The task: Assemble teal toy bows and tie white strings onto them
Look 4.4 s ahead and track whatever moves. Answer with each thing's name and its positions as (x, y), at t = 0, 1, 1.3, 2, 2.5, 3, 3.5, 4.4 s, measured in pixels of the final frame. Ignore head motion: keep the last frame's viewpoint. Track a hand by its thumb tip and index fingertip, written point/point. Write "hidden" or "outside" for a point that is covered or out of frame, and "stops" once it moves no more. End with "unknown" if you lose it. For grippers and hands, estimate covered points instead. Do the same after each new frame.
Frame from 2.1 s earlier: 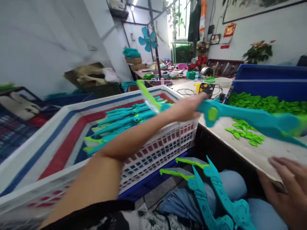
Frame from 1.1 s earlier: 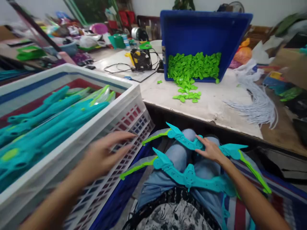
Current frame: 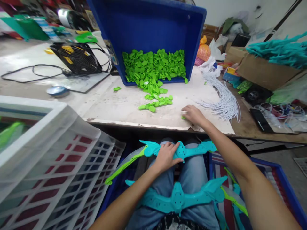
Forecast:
small green plastic cap: (184, 117) (181, 152) (182, 152) (181, 149) hidden hidden hidden hidden
small green plastic cap: hidden hidden hidden (170, 102) (181, 117) (182, 142) (183, 162) (178, 145)
left hand: (182, 161)/(180, 143) (184, 147)/(182, 145) (184, 148)/(181, 145) (180, 160)/(185, 150) (183, 152)/(183, 148) (183, 151)/(181, 152) (185, 156)/(183, 150) (178, 152)/(179, 150)
right hand: (183, 115)/(182, 111) (182, 153)/(179, 149) (181, 155)/(181, 142) (170, 105)/(169, 101) (181, 114)/(180, 113) (183, 145)/(181, 140) (183, 162)/(181, 158) (178, 125)/(174, 124)

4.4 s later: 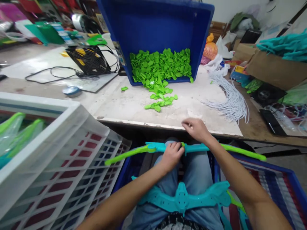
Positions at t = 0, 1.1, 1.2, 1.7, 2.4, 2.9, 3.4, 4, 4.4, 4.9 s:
teal toy bow: (181, 198) (183, 173) (184, 172) (185, 177) (184, 175) (185, 176) (185, 193) (185, 191) (187, 193) (186, 189)
small green plastic cap: hidden (193, 123) (193, 124) (186, 177) (184, 177) (186, 176) hidden hidden hidden hidden
small green plastic cap: hidden hidden hidden hidden hidden hidden (181, 113) (183, 121) (190, 196) (187, 198)
left hand: (182, 152)/(184, 149) (184, 183)/(181, 159) (183, 181)/(182, 159) (187, 172)/(187, 171) (188, 174)/(186, 172) (180, 182)/(186, 169) (186, 198)/(185, 188) (188, 189)/(185, 188) (189, 187)/(188, 186) (189, 196)/(186, 187)
right hand: (182, 125)/(179, 124) (193, 124)/(192, 122) (193, 128)/(192, 126) (188, 181)/(184, 177) (183, 179)/(185, 164) (177, 115)/(176, 112) (181, 110)/(180, 112) (184, 122)/(184, 120) (192, 202)/(187, 192) (186, 204)/(184, 195)

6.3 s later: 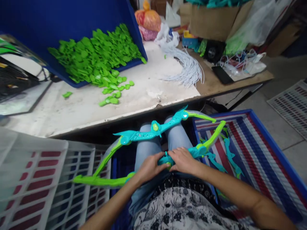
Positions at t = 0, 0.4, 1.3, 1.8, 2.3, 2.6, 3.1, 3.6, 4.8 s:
teal toy bow: (166, 160) (159, 149) (161, 163) stops
small green plastic cap: hidden (160, 149) (159, 163) stops
white string: hidden hidden hidden (206, 88) (216, 93) (214, 92) (212, 94) (211, 96) (169, 140)
white string: hidden hidden hidden (208, 87) (213, 90) (211, 89) (208, 89) (207, 90) (214, 99)
left hand: (168, 162)/(167, 156) (156, 157)/(165, 149) (155, 130)/(156, 123) (156, 133)/(157, 126) (189, 129)/(190, 128) (203, 122)/(204, 123) (208, 122)/(209, 122) (210, 121)/(210, 122) unknown
right hand: (169, 167)/(168, 154) (174, 138)/(171, 136) (197, 86)/(200, 85) (209, 103)/(213, 103) (218, 118)/(217, 121) (214, 117)/(212, 120) (212, 118)/(210, 120) (212, 119)/(210, 120) (228, 129)/(228, 131)

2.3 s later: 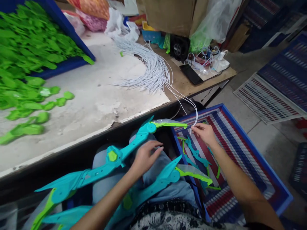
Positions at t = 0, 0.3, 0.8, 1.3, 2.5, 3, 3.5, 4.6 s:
teal toy bow: (128, 202) (128, 202) (128, 202) (128, 202) (128, 202) (128, 199) (128, 199) (131, 193)
small green plastic cap: (128, 203) (128, 203) (128, 203) (128, 203) (128, 203) (127, 198) (127, 199) (130, 192)
white string: (186, 99) (185, 97) (183, 99) (182, 100) (139, 164) stops
white string: (182, 95) (180, 93) (178, 94) (177, 94) (185, 106) (186, 120) (185, 119) (185, 190)
left hand: (161, 147)/(163, 145) (178, 131)/(180, 131) (184, 129)/(185, 130) (186, 129)/(186, 130) unknown
right hand: (191, 127)/(192, 129) (188, 125)/(187, 127) (187, 126)/(186, 129) (187, 127)/(186, 129) (203, 138)/(204, 139) (221, 190)/(219, 188) (218, 191)/(215, 190) (212, 185)/(219, 169)

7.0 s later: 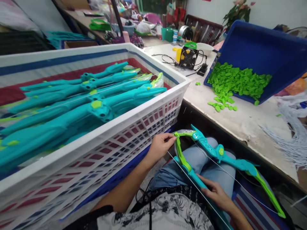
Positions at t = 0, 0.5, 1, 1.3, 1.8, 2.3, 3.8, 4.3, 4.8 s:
teal toy bow: (209, 194) (207, 193) (209, 198) (215, 203) (212, 196) (218, 202) (221, 189) (220, 198) (220, 204)
white string: (199, 190) (198, 191) (200, 194) (200, 196) (195, 188) (202, 180) (227, 190) (215, 191) (201, 186)
left hand: (177, 138)/(178, 141) (176, 138)/(177, 140) (182, 141)/(179, 134) (184, 141)/(181, 137) (184, 141)/(182, 137) (185, 139)/(189, 139) (190, 125)/(187, 127) (192, 131)/(190, 133) (186, 139)/(185, 142)
right hand: (201, 189)/(193, 175) (200, 188)/(192, 175) (200, 191)/(195, 177) (202, 163)/(197, 155) (185, 138)/(185, 141) (217, 111)/(216, 112) (191, 126)/(186, 125) (193, 130)/(191, 134) (186, 135)/(183, 139)

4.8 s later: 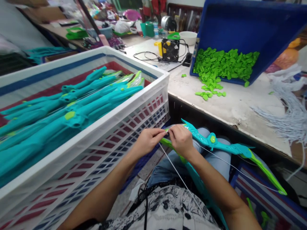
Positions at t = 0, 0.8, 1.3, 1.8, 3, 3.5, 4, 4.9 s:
teal toy bow: (213, 141) (213, 141) (213, 141) (210, 141) (217, 156) (216, 154) (212, 150) (207, 145)
teal toy bow: (204, 190) (208, 180) stops
white string: (237, 170) (237, 164) (234, 168) (237, 151) (215, 133) (216, 131) (209, 129) (185, 91)
white string: (180, 178) (171, 167) stops
left hand: (166, 134)/(167, 137) (190, 139)/(190, 139) (191, 137)/(188, 137) (190, 132)/(186, 135) (183, 106)/(183, 109) (185, 106)/(180, 108) (182, 111)/(179, 111) (184, 107)/(184, 109)
right hand: (168, 130)/(167, 133) (206, 152)/(207, 154) (200, 162)/(201, 166) (194, 140)/(194, 131) (204, 147)/(199, 137) (202, 149)/(197, 139) (189, 119)/(185, 116) (187, 104)/(185, 107)

